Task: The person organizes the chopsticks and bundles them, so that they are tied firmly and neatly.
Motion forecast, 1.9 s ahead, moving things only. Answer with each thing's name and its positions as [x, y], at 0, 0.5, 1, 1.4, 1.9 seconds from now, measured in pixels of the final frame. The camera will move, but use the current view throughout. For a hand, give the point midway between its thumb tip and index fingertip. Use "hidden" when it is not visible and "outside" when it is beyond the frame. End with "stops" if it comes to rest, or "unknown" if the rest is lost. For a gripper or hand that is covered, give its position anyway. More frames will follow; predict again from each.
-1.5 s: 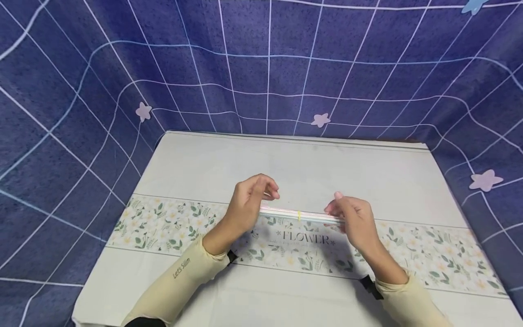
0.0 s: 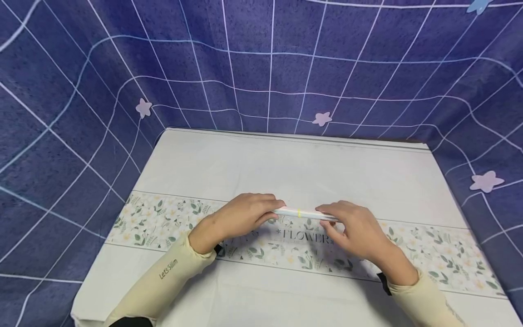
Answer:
bundle of pastel chopsticks with yellow band: [298, 213] [298, 213] [294, 220] [292, 228] [292, 227]
left hand: [276, 214] [272, 217] [268, 224] stops
right hand: [312, 218] [315, 216] [310, 227] [308, 234] [309, 232]

